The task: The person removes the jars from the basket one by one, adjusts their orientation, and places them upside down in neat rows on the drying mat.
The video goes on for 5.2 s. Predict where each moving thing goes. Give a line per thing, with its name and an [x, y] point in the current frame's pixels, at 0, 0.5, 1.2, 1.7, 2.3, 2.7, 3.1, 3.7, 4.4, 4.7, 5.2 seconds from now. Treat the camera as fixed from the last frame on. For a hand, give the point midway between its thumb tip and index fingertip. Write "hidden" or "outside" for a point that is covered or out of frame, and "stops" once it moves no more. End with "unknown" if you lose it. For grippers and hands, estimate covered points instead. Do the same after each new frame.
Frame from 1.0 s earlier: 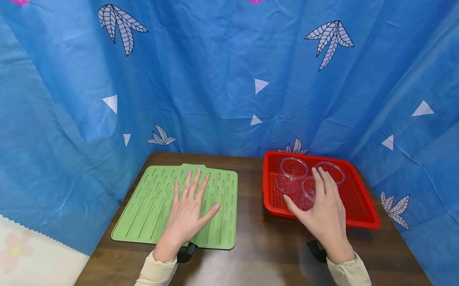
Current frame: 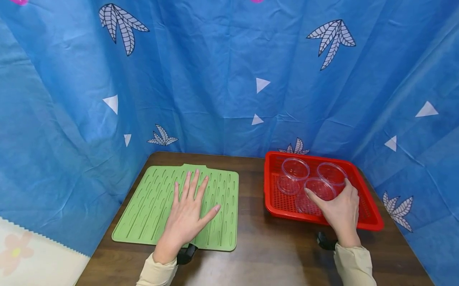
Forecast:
clear plastic jar: [314, 195] [314, 195] [313, 195] [317, 194] [305, 176] [292, 169] [274, 167] [257, 165] [252, 164] [250, 165] [247, 166]
left hand: [212, 193] [212, 192] [211, 191] [210, 190] [212, 181] [219, 175] [227, 170] [243, 164] [238, 167] [235, 166] [232, 167]
right hand: [330, 186] [324, 191] [323, 197] [325, 195] [310, 176] [290, 169] [269, 167] [243, 160] [237, 158] [235, 169] [264, 161]

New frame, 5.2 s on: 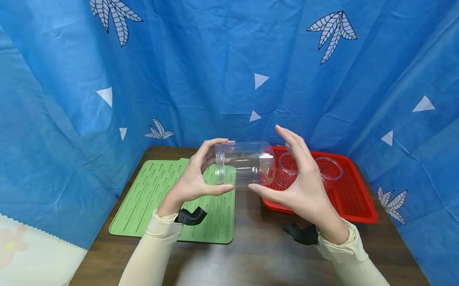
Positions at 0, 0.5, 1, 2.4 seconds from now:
clear plastic jar: [245, 163] [245, 164] [245, 165] [216, 147]
left hand: [230, 164] [230, 164] [230, 164] [203, 183]
right hand: [262, 159] [266, 156] [262, 160] [227, 140]

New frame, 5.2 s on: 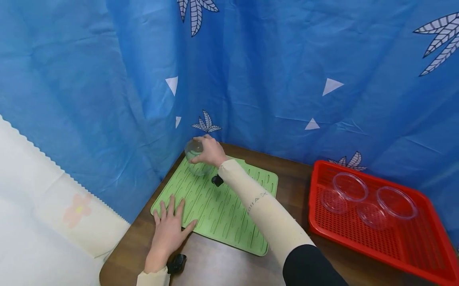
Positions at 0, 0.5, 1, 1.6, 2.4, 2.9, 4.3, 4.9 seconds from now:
right hand: [190, 150] [195, 146] [205, 138] [243, 119] [338, 122] [370, 152] [360, 190] [360, 193]

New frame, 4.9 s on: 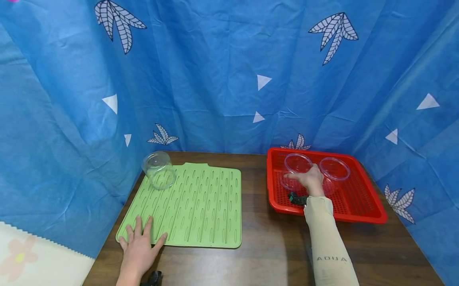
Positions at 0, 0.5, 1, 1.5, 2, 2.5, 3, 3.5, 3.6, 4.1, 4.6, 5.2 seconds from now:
clear plastic jar: [296, 172] [296, 171] [300, 166] [302, 150] [292, 142] [282, 144] [267, 149] [259, 155] [259, 155] [256, 156] [256, 160] [257, 166]
right hand: [302, 171] [303, 171] [303, 163] [303, 148] [291, 139] [273, 141] [253, 145] [248, 154] [248, 154] [253, 160] [287, 153] [274, 161]

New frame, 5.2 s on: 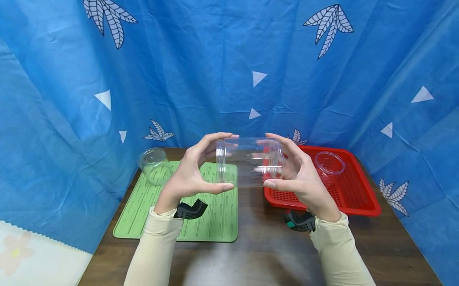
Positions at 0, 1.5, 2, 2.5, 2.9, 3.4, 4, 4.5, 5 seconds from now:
clear plastic jar: [249, 162] [227, 147] [208, 145] [196, 154] [189, 160] [188, 165] [188, 169] stops
left hand: [232, 162] [189, 188] [157, 210] [143, 226] [144, 226] [144, 226] [144, 232] stops
right hand: [266, 158] [233, 141] [207, 139] [192, 147] [185, 152] [180, 159] [175, 164] [177, 161] [183, 160]

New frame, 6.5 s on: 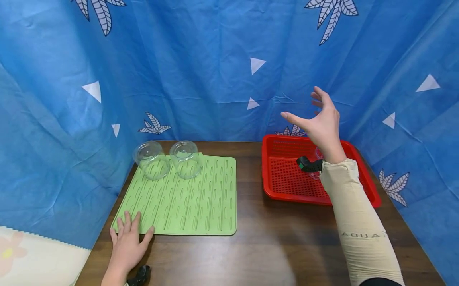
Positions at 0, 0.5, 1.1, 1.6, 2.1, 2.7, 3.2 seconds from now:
clear plastic jar: [323, 161] [323, 161] [323, 161] [323, 161] [326, 163] [327, 163] [332, 153]
right hand: [301, 98] [339, 114] [340, 141] [334, 155] [334, 160] [335, 160] [339, 147]

